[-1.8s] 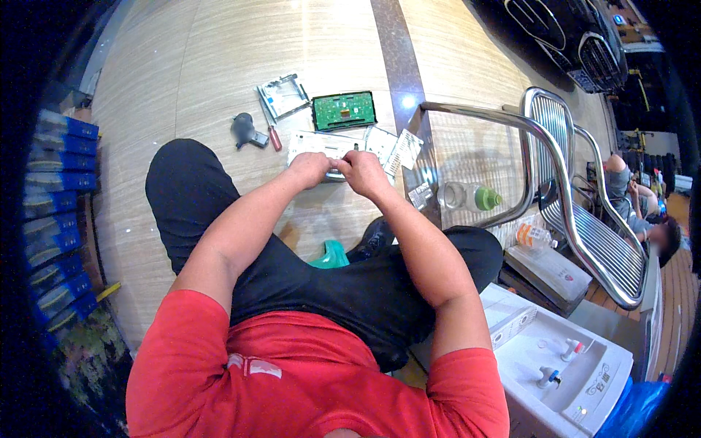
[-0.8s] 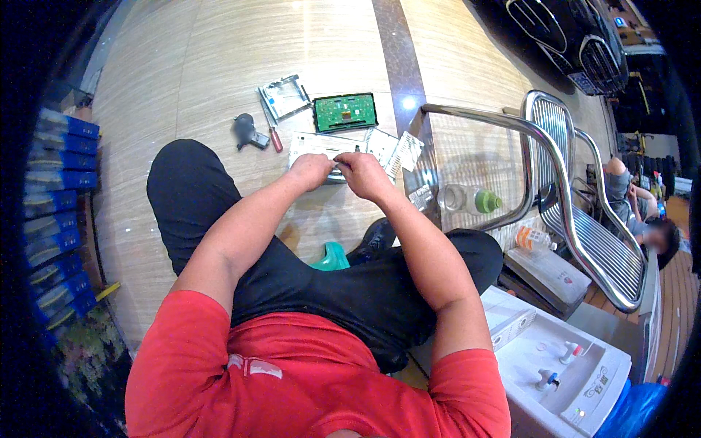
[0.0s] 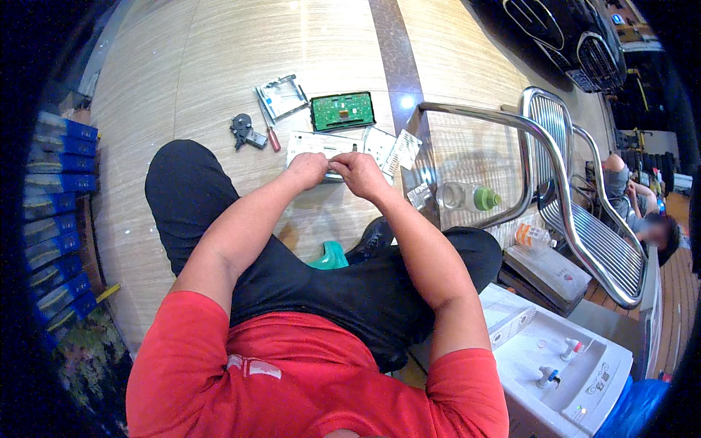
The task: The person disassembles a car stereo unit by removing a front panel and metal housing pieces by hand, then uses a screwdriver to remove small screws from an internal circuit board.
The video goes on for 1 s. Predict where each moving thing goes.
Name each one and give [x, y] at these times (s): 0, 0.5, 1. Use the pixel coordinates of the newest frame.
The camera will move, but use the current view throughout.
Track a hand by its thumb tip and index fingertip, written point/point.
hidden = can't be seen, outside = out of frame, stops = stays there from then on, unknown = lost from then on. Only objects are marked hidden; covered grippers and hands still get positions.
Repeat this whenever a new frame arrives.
right hand: [332, 165]/[332, 164] [333, 165]/[335, 162] [337, 161]/[346, 165]

